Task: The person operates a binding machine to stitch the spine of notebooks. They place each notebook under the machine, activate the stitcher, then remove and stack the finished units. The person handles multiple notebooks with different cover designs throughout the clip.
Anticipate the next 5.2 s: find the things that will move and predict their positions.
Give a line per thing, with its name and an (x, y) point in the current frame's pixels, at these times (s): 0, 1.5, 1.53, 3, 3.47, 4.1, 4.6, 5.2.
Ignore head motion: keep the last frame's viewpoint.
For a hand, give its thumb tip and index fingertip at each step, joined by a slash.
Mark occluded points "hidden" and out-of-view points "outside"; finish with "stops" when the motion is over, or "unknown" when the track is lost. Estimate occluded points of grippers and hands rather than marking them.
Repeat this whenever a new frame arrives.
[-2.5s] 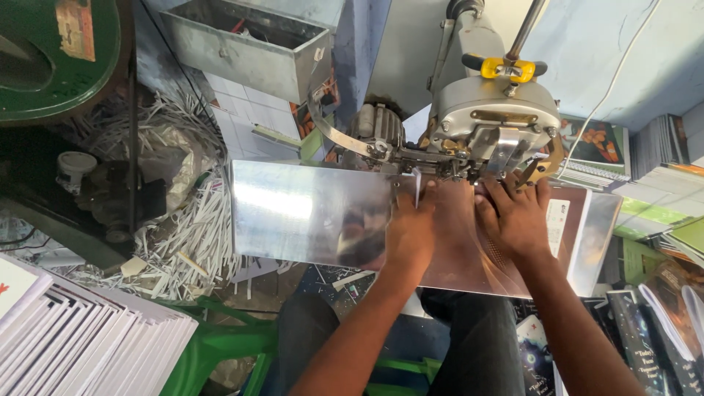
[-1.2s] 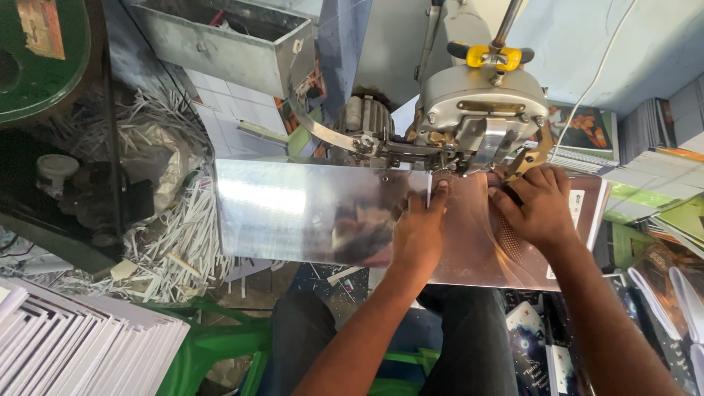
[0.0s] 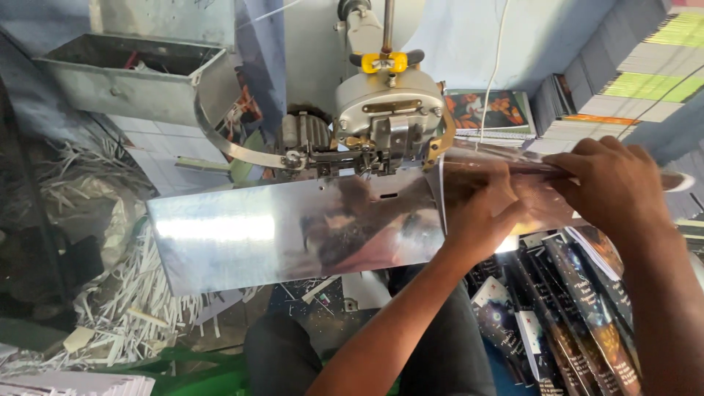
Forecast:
brown-covered notebook: (539, 196) (529, 205) (527, 205) outside outside (687, 297) stops
left hand: (525, 206)/(511, 202) (470, 200)/(482, 209) (469, 200)/(480, 208) (480, 216)/(476, 205) (478, 217)/(476, 206) (477, 216)/(474, 204) (469, 225)/(464, 206) (381, 228)/(376, 205)
right hand: (556, 183)/(553, 161) (570, 260)/(556, 249) (565, 261)/(553, 250) (684, 287)/(682, 284) (645, 279)/(632, 284) (633, 265)/(616, 269) (585, 203)/(581, 193) (431, 218)/(423, 202)

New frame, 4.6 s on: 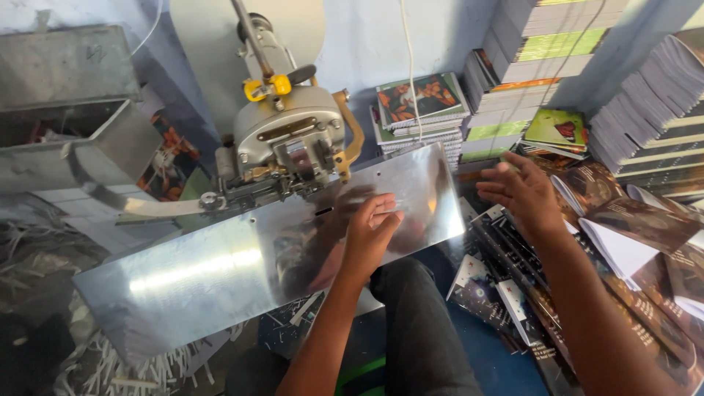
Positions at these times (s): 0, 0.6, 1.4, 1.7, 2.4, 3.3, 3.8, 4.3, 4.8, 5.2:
left hand: (400, 217)/(394, 198) (307, 246)/(300, 223) (113, 333)/(86, 315) outside outside outside outside outside outside outside
right hand: (504, 166)/(504, 156) (359, 221)/(350, 206) (253, 244)/(233, 230) (247, 247)/(230, 232) (233, 260)/(215, 241) outside/(73, 371) outside outside outside (66, 382)/(68, 339)

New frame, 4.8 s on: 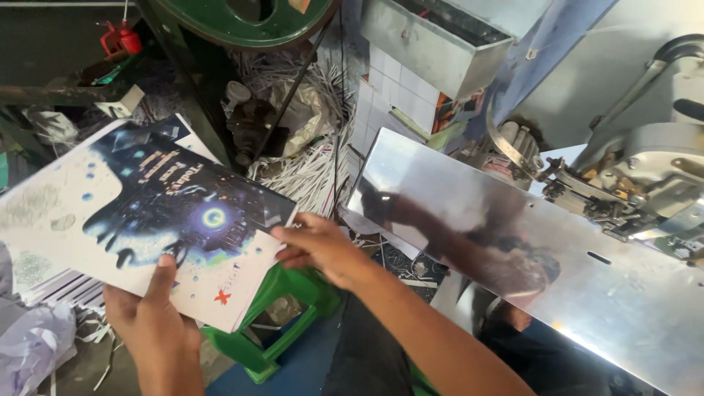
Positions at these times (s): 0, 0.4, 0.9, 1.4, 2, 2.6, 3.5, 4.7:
blue and white notebook with face design: (148, 220) (267, 178) (416, 198) (453, 209) (457, 211) (440, 199) (371, 171) (427, 183)
left hand: (170, 265)/(134, 242) (248, 221)/(235, 192) (341, 207)/(343, 182) (379, 186)/(388, 165) (399, 185)/(410, 164) (342, 185)/(343, 176) (301, 208)/(298, 189) (356, 131)/(355, 128)
right hand: (278, 234)/(279, 227) (369, 201)/(378, 174) (439, 213)/(453, 169) (454, 239)/(448, 224) (469, 243)/(464, 228) (475, 238)/(471, 221) (438, 265)/(439, 220) (479, 193)/(469, 190)

